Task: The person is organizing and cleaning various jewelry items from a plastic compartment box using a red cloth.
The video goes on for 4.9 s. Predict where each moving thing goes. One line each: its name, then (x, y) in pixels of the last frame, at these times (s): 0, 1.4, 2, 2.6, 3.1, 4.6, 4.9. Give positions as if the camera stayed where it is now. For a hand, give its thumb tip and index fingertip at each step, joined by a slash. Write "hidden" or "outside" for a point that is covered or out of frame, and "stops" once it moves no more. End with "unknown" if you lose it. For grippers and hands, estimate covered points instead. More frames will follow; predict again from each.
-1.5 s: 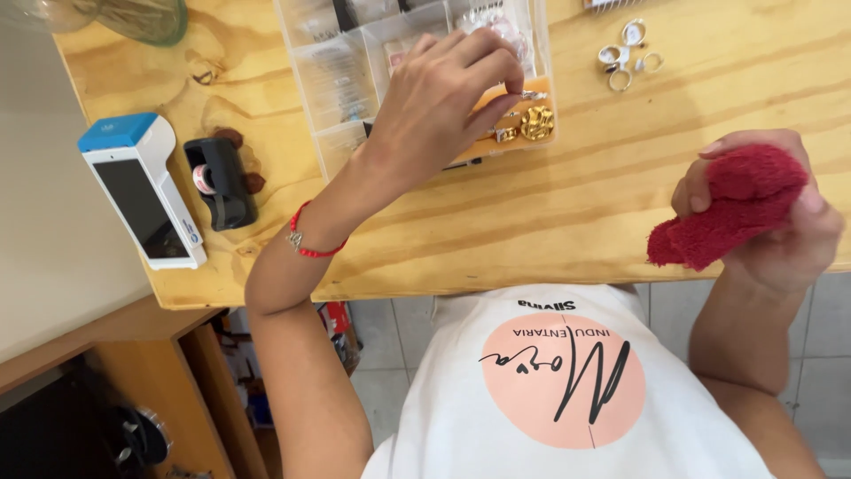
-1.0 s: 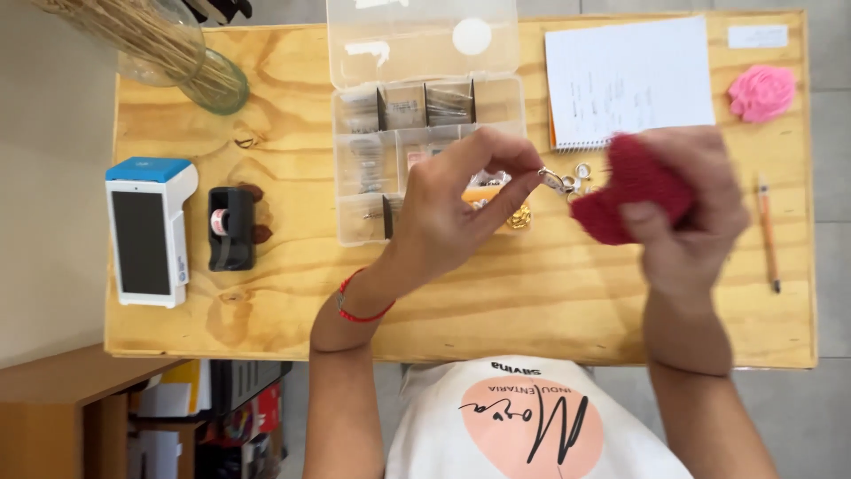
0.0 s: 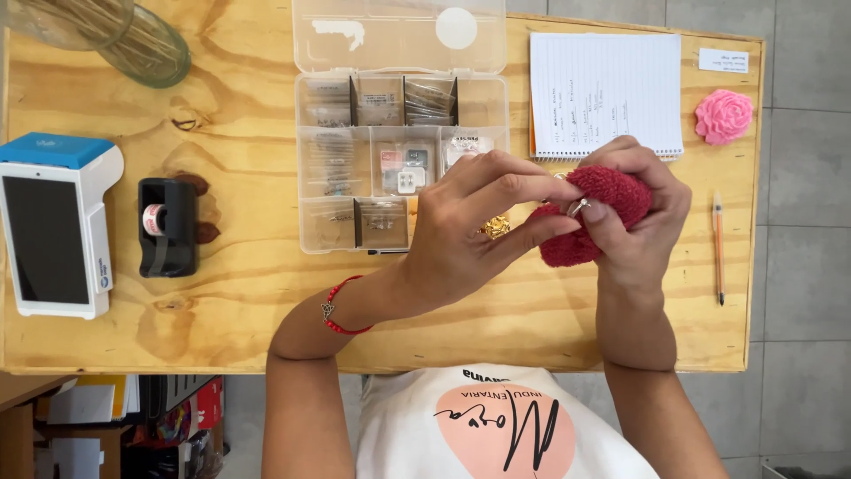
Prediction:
red cloth: (596, 210) (582, 218) (570, 229) (736, 232) (669, 294) (609, 274) (657, 221)
silver ring with tag: (577, 206) (563, 209) hidden hidden hidden (584, 172) (584, 172)
left hand: (569, 215)/(567, 195) (565, 230)/(568, 222) (558, 196)/(573, 191) (571, 189)/(568, 195) (601, 161)/(584, 165) (520, 176)/(515, 175) (495, 146)/(514, 133)
right hand: (584, 200)/(591, 176) (595, 190)/(594, 148) (539, 226)/(537, 230) (788, 223)/(780, 198) (712, 275)/(708, 267) (608, 248)/(611, 228) (707, 197)/(699, 159)

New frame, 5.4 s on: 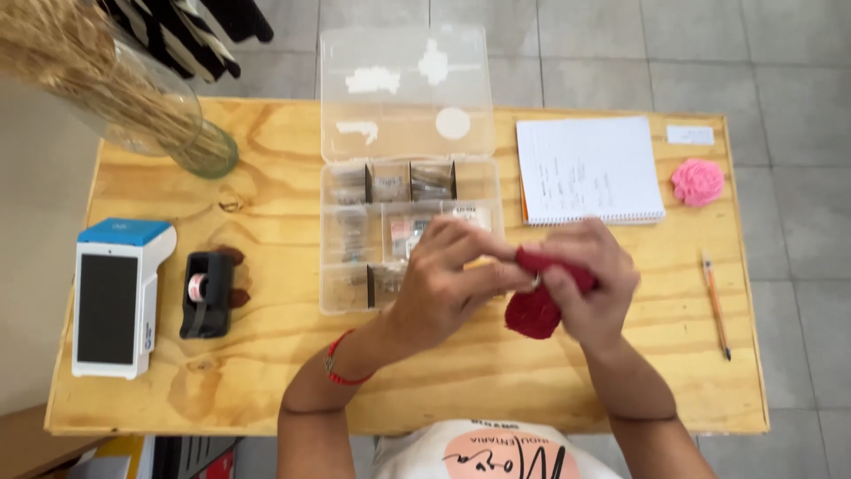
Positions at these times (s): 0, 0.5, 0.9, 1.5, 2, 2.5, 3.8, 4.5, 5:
red cloth: (543, 293) (553, 272) (576, 265) (567, 259) (559, 289) (712, 349) (594, 328) (620, 340) (615, 304)
silver band ring: (532, 282) (528, 330) (531, 304) (534, 266) hidden hidden (591, 234) stops
thin silver ring: hidden hidden hidden hidden hidden hidden (468, 265) (446, 274) (483, 248)
left hand: (526, 285)/(527, 279) (528, 346)/(516, 338) (531, 308)/(530, 297) (519, 276)/(531, 269) (522, 285)/(524, 286) (567, 246)/(584, 244) (489, 205)/(477, 201) (435, 254)/(425, 270) (478, 245)/(476, 240)
right hand: (545, 271)/(536, 243) (524, 330)/(518, 298) (534, 305)/(534, 307) (518, 295)/(529, 292) (551, 295)/(542, 292) (768, 309)/(726, 305) (594, 339)/(604, 315) (608, 334)/(634, 330) (624, 309)/(622, 270)

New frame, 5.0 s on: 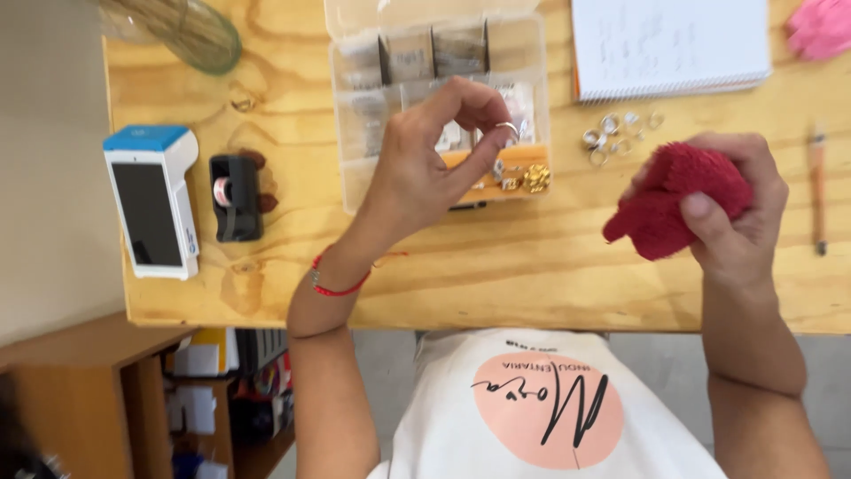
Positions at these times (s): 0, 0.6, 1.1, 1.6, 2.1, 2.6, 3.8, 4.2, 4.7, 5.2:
red cloth: (678, 197) (618, 150) (630, 150) (651, 150) (636, 132) (624, 167) (721, 139) (785, 222) (733, 255) (730, 252)
thin silver ring: (507, 130) (585, 137) (585, 147) (586, 148) (563, 127) (556, 128) (599, 143) hidden hidden hidden
left hand: (503, 129)/(500, 123) (565, 141)/(577, 124) (568, 146)/(579, 134) (577, 164)/(577, 140) (548, 139)/(552, 137) (555, 152)/(567, 138) (574, 160)/(568, 159) (591, 98)/(580, 101) (622, 117)/(632, 125) (648, 90)/(664, 62)
right hand: (689, 201)/(693, 153) (549, 166)/(591, 125) (565, 169)/(600, 129) (575, 165)/(625, 119) (661, 119)/(652, 72) (590, 144)/(607, 130) (723, 106)/(755, 65) (813, 188)/(821, 179) (764, 229)/(768, 226) (760, 219)/(766, 219)

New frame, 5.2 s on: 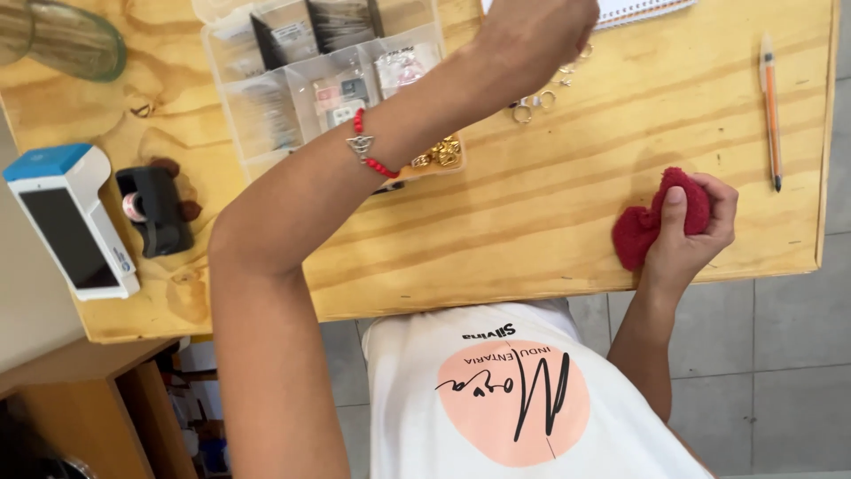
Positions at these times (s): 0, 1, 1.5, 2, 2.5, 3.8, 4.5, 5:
red cloth: (656, 220) (620, 231) (597, 219) (466, 194) (431, 142) (452, 137) (456, 140) (435, 129)
wide silver ring with tag: hidden (367, 151) (330, 174) (307, 210) (315, 148) (332, 135) (339, 131) (285, 145)
left hand: (561, 48)/(567, 16) (377, 152)/(374, 142) (352, 172)/(339, 164) (336, 183)/(332, 182) (324, 145)/(338, 152) (348, 138)/(346, 137) (354, 160)/(340, 135) (339, 159)/(332, 153)
right hand: (680, 183)/(691, 179) (632, 210)/(657, 178) (586, 196)/(619, 168) (406, 186)/(454, 166) (383, 153)/(419, 142) (392, 124)/(424, 111) (405, 118)/(456, 141) (428, 134)/(470, 53)

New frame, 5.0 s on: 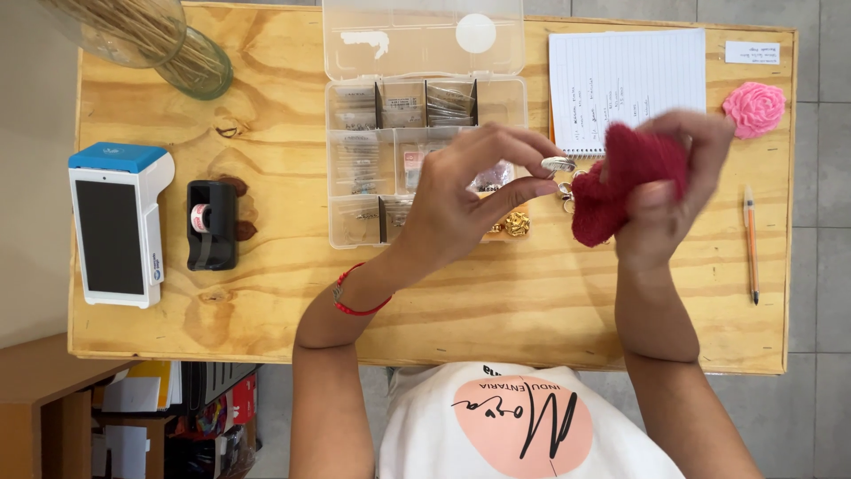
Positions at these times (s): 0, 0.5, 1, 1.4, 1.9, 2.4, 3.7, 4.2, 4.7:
red cloth: (625, 180) (575, 206) (647, 154) (598, 176) (594, 188) (700, 201) (664, 277) (659, 239) (647, 215)
wide silver ring with tag: (557, 164) (554, 162) (548, 151) (555, 152) (573, 171) (600, 164) (630, 176) hidden hidden
left hand: (553, 185)/(541, 180) (541, 183)/(546, 178) (546, 170)/(536, 171) (548, 167)/(540, 174) (553, 182)/(542, 179) (585, 166)/(571, 162) (496, 203)/(486, 196) (487, 211)/(482, 201) (494, 185)/(493, 173)
right hand: (646, 180)/(656, 133) (560, 198)/(570, 173) (669, 138)/(678, 113) (596, 158)/(599, 145) (571, 171)/(569, 137) (710, 160)/(712, 138) (698, 248)/(696, 236) (658, 204)/(663, 178) (628, 202)/(623, 161)

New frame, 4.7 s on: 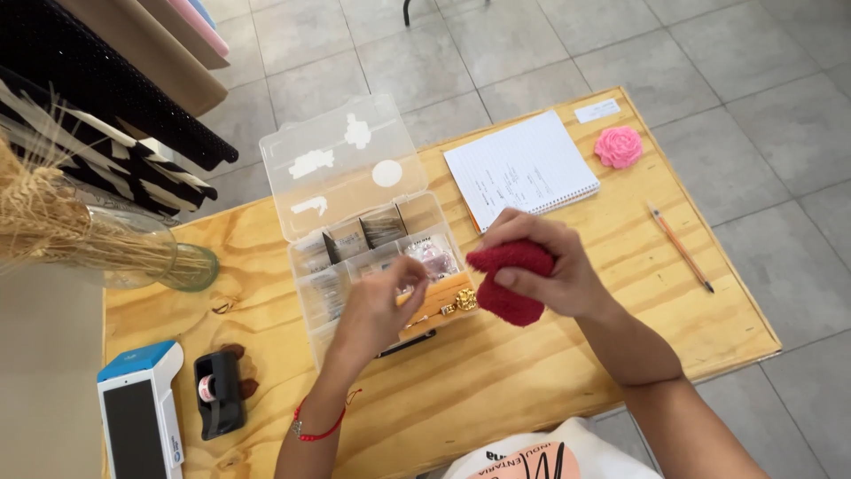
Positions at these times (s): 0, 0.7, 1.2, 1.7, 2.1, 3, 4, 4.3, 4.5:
red cloth: (512, 279) (489, 262) (467, 271) (470, 279) (481, 258) (458, 287) (488, 279) (593, 234) (613, 251)
ornate silver ring: hidden (443, 252) (439, 262) (435, 271) (447, 255) (438, 271) (444, 270) (557, 196) (565, 226)
left hand: (427, 289)/(423, 281) (433, 258)/(429, 251) (434, 263)/(433, 256) (444, 281)/(439, 265) (443, 259)/(438, 252) (436, 265)/(434, 265) (445, 276)/(437, 269) (400, 333)/(378, 265) (330, 413)/(323, 353)
right hand: (492, 276)/(480, 248) (448, 259)/(452, 249) (447, 273)/(446, 241) (451, 276)/(452, 254) (458, 262)/(454, 239) (446, 276)/(448, 251) (448, 270)/(449, 261) (550, 202)/(559, 206) (567, 221)/(573, 222)

